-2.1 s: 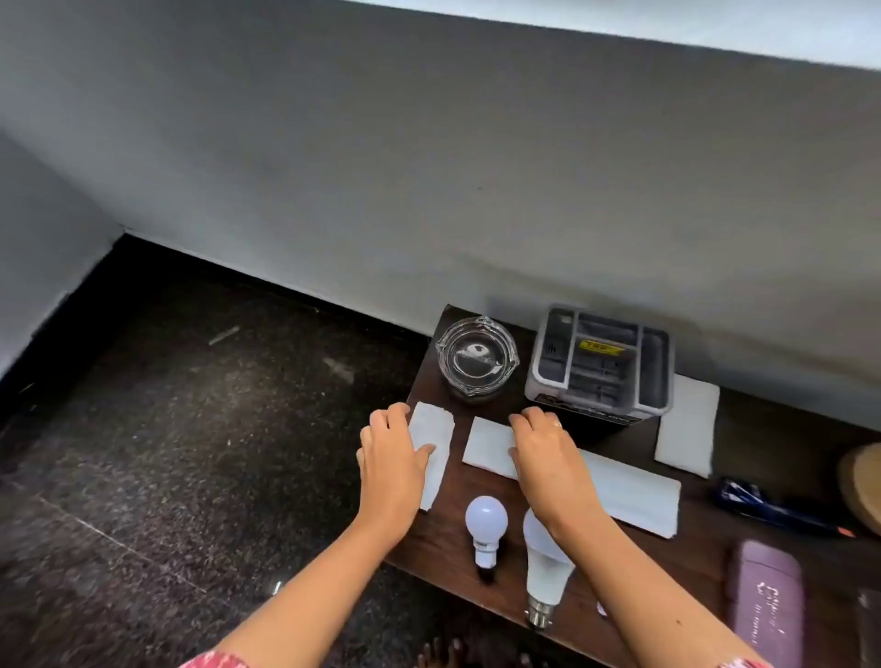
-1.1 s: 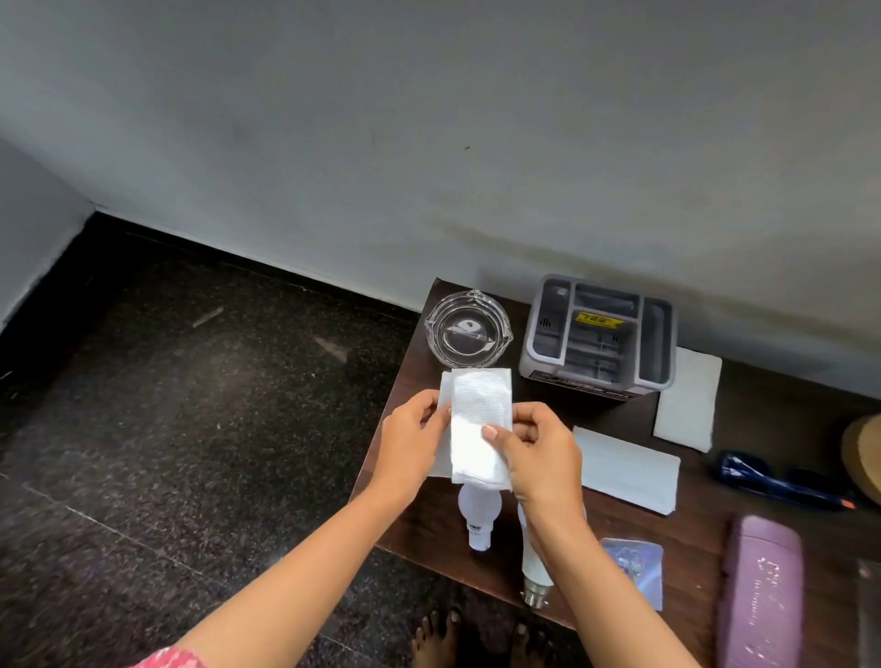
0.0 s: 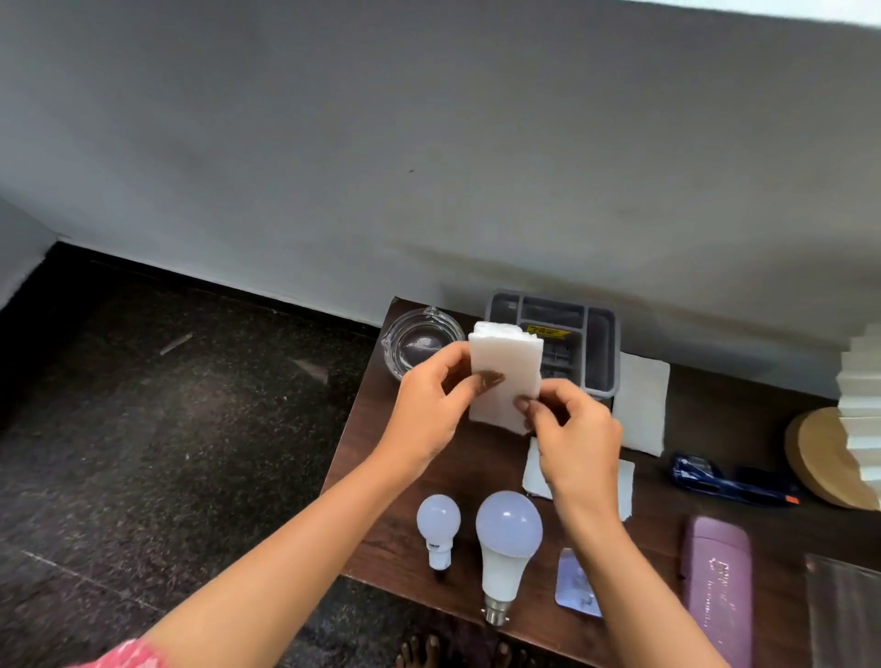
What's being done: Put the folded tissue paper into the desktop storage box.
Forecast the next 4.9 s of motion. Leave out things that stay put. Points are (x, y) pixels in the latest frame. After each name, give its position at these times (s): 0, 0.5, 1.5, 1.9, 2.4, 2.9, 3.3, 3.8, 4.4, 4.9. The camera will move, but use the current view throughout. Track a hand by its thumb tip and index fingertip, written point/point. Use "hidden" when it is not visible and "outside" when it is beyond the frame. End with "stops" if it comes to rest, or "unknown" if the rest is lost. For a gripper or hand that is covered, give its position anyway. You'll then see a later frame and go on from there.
folded white tissue: (504, 376) (560, 280) (562, 305) (554, 313) stops
folded white tissue: (504, 379) (560, 281) (562, 307) (553, 314) stops
folded white tissue: (606, 483) (606, 483) (606, 483) (606, 483) (606, 483) (596, 480) (579, 497) (576, 488) (595, 482) (597, 441)
folded white tissue: (641, 402) (641, 402) (641, 402) (641, 402) (644, 398) (665, 410) (587, 479) (578, 484) (598, 480) (600, 442)
left hand: (497, 375)/(504, 347) (528, 285)/(538, 266) (541, 301)/(543, 279) (554, 304)/(545, 277) (552, 517)/(556, 466) (561, 473)/(561, 427) (523, 462)/(550, 434) (553, 463)/(538, 433) (585, 452)/(576, 440) (570, 427)/(577, 420)
right hand: (526, 395)/(515, 383) (587, 295)/(575, 281) (589, 310)/(582, 293) (630, 320)/(616, 302) (642, 409)/(675, 394) (676, 423)/(679, 406) (607, 477)/(593, 454) (586, 465)/(576, 439) (598, 448)/(589, 443) (601, 427)/(620, 421)

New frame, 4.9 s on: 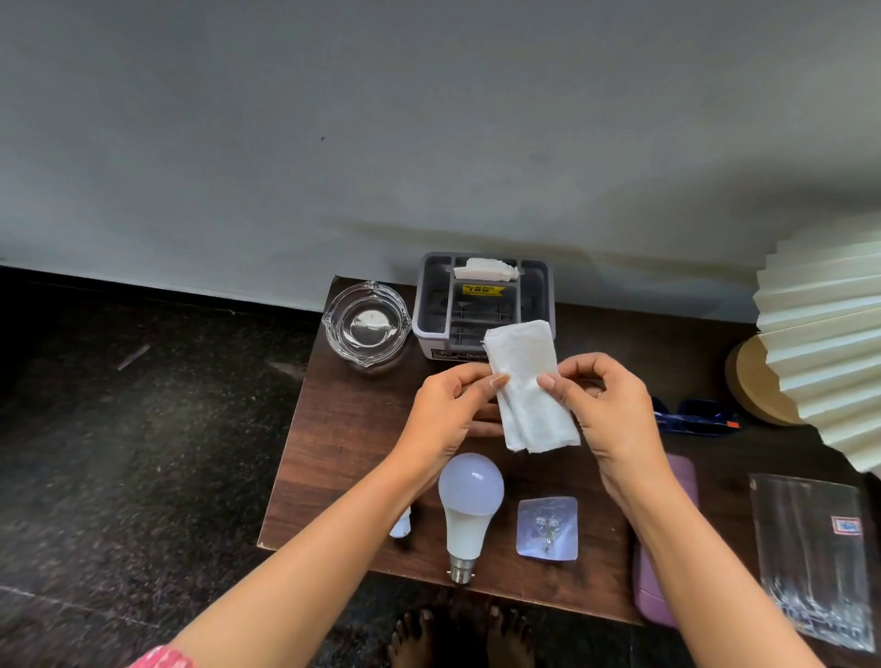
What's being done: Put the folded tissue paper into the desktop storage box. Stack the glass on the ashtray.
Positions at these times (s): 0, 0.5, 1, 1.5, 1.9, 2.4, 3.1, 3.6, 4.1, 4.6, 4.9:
folded white tissue: (530, 387) (511, 361) (490, 305) (495, 302) (492, 303) (481, 306) (485, 320) (487, 309) stops
folded white tissue: (530, 386) (511, 360) (491, 305) (495, 303) (492, 303) (481, 306) (485, 320) (487, 309) stops
clear drinking glass: (812, 559) (812, 559) (812, 559) (812, 559) (812, 559) (812, 559) (812, 559) (812, 559) (812, 559) (812, 559) (832, 553)
left hand: (507, 379)/(515, 372) (486, 353)/(500, 341) (459, 304)/(467, 296) (464, 310)/(458, 301) (469, 307)/(455, 298) (456, 311)/(443, 302) (459, 316)/(449, 298) (483, 337)/(475, 296) (607, 417)/(605, 376) (840, 548)/(802, 476) (840, 542)/(784, 462)
right hand: (537, 374)/(553, 366) (523, 362)/(520, 335) (508, 309)/(502, 273) (502, 328)/(509, 278) (508, 320)/(519, 294) (510, 320)/(514, 289) (509, 318)/(509, 294) (545, 328)/(533, 290) (634, 392)/(614, 353) (847, 534)/(828, 481) (876, 543)/outside

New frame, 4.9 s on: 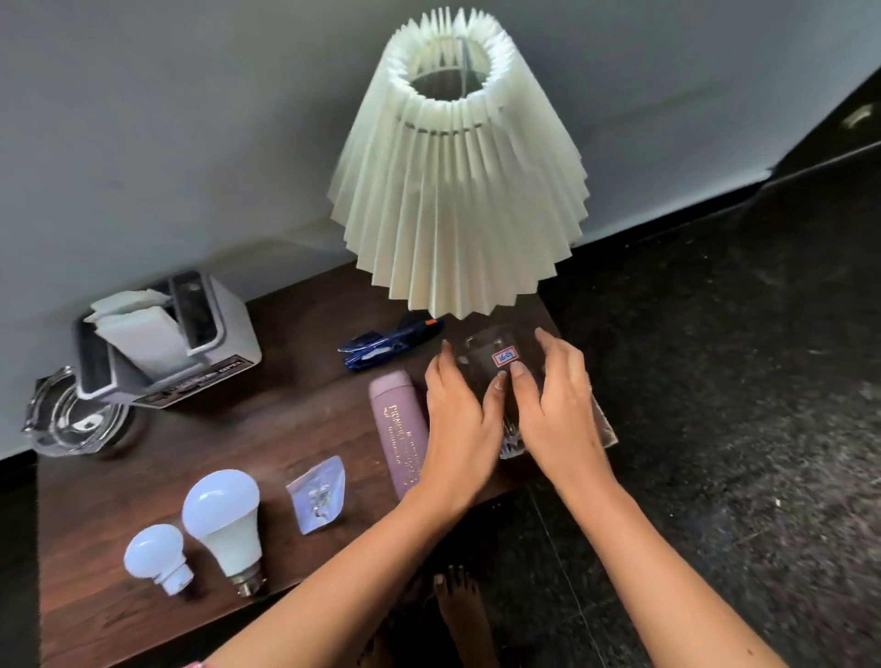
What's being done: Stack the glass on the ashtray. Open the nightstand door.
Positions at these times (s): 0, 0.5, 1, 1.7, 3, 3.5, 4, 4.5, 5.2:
clear drinking glass: (498, 386) (499, 387) (431, 423) (87, 466) (27, 389) (19, 401) (26, 403) stops
left hand: (501, 374)/(456, 333) (496, 365)/(464, 337) (424, 402)/(409, 363) (61, 475)/outside (11, 427)/outside (15, 437)/outside (46, 491)/outside (200, 665)/(203, 636) (376, 576)/(346, 567)
right hand: (512, 360)/(533, 325) (510, 365)/(528, 334) (434, 407)/(452, 359) (44, 479)/(86, 404) (27, 429)/(30, 359) (5, 456)/(13, 361) (37, 476)/(25, 423) (171, 583)/(143, 555) (397, 565)/(405, 527)

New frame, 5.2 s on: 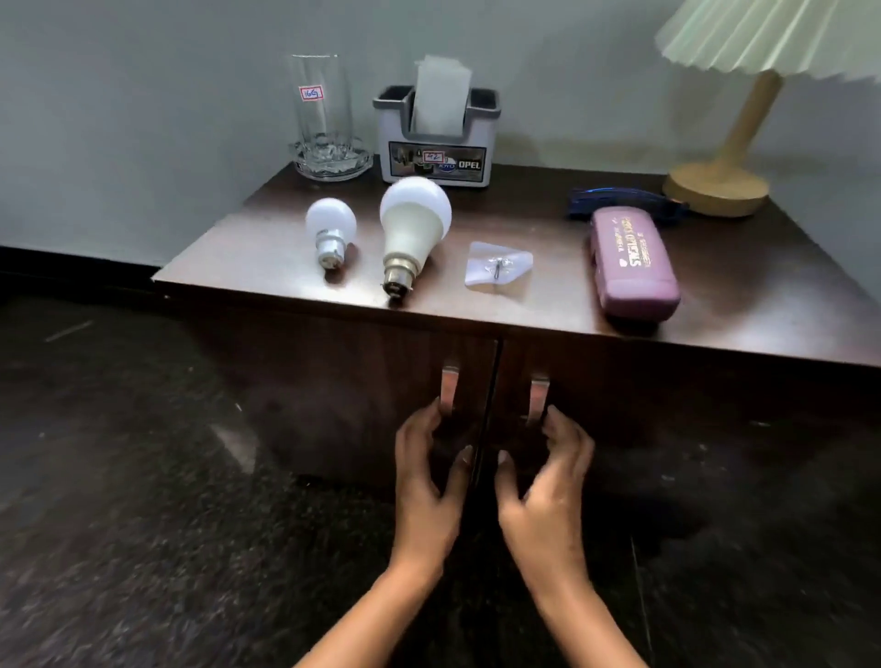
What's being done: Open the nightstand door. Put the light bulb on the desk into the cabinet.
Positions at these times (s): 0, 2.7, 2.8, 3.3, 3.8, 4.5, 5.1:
dark wooden cabinet door: (668, 448) (824, 431) (828, 505) (828, 505) hidden hidden hidden
small white light bulb: (330, 230) (330, 230) (330, 230) (330, 230) (330, 235) (307, 217) (374, 445)
left hand: (469, 448)/(450, 404) (337, 563)/(305, 486) (353, 511)/(337, 439) (283, 222)/(282, 182) (316, 201)/(305, 191) (284, 176)/(313, 163) (355, 426)/(364, 409)
right hand: (497, 458)/(537, 407) outside outside (380, 174)/(362, 118) (326, 172)/(329, 154) (288, 151)/(301, 163) (355, 458)/(365, 407)

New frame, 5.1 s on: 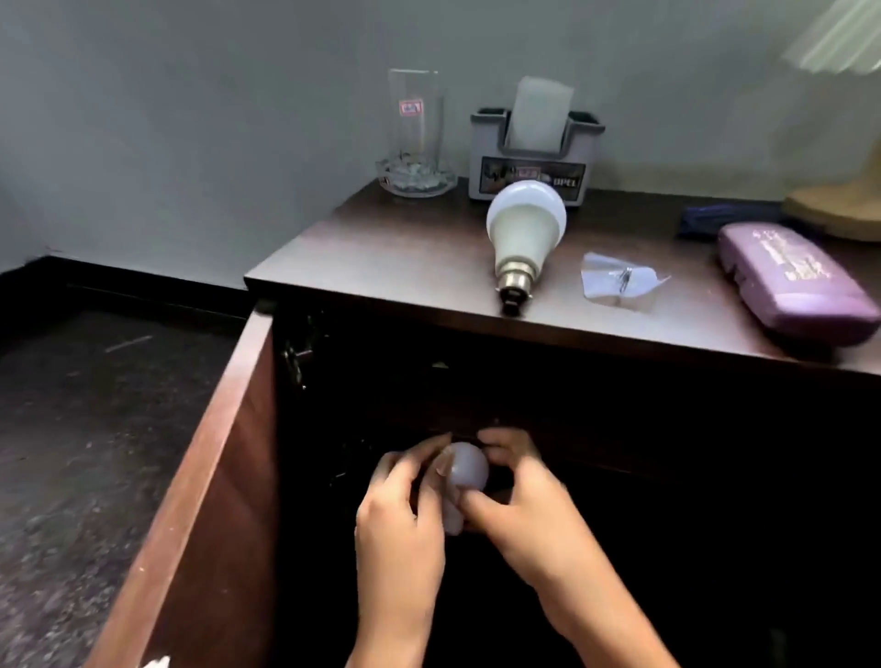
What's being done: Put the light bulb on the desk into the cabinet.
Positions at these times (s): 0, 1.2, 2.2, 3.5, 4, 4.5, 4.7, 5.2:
small white light bulb: (463, 479) (455, 374) hidden (455, 374) stops
large white light bulb: (523, 237) (523, 237) (523, 237) (525, 444) (524, 394) (519, 373) stops
left hand: (452, 453)/(457, 435) (446, 367)/(441, 356) (485, 172)/(446, 148) (526, 423)/(501, 380) (512, 395)/(508, 371) (499, 368)/(508, 378) (501, 365)/(509, 375) (505, 366)/(510, 365)
right hand: (447, 492)/(458, 433) (461, 370)/(461, 345) (567, 173)/(587, 117) (544, 419)/(559, 373) (523, 403)/(545, 363) (523, 370)/(526, 369) (522, 370)/(528, 365) (518, 377)/(542, 362)

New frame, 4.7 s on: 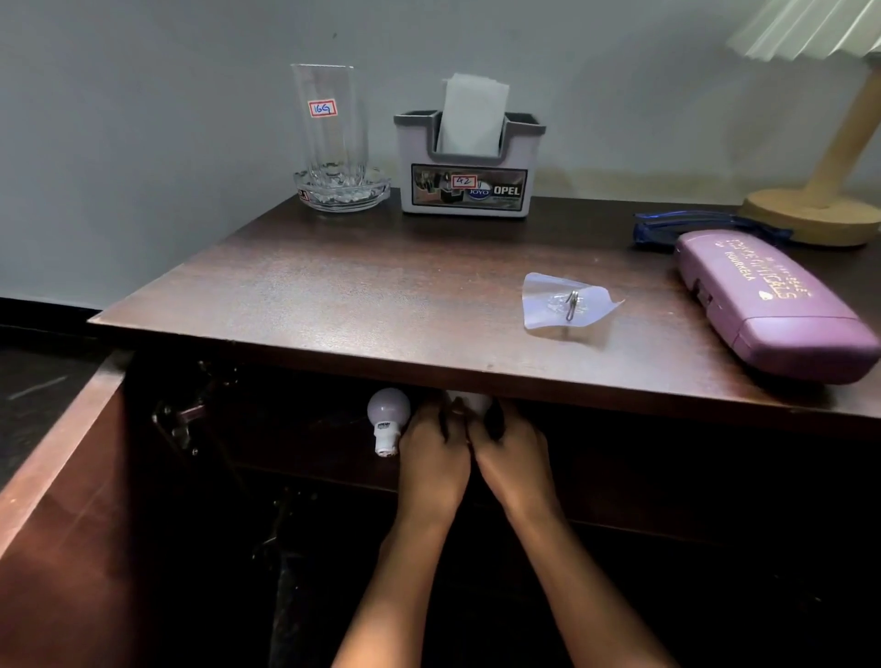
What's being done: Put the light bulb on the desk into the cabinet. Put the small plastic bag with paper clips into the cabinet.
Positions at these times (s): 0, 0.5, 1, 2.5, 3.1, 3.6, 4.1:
large white light bulb: (469, 408) (463, 410) (465, 426) stops
small plastic bag of paper clips: (567, 303) (567, 303) (567, 303) (557, 520) (544, 444) (553, 449) (553, 449)
left hand: (448, 402)/(457, 413) (449, 405)/(457, 402) (433, 369)/(438, 363) (514, 486)/(531, 472) (536, 514)/(550, 463) (550, 491)/(555, 448) (627, 228)/(623, 201)
right hand: (471, 407)/(480, 398) (467, 416)/(495, 394) (540, 474)/(536, 470) (581, 545)/(567, 518) (563, 455)/(542, 439) (580, 438)/(578, 441) (657, 218)/(688, 187)

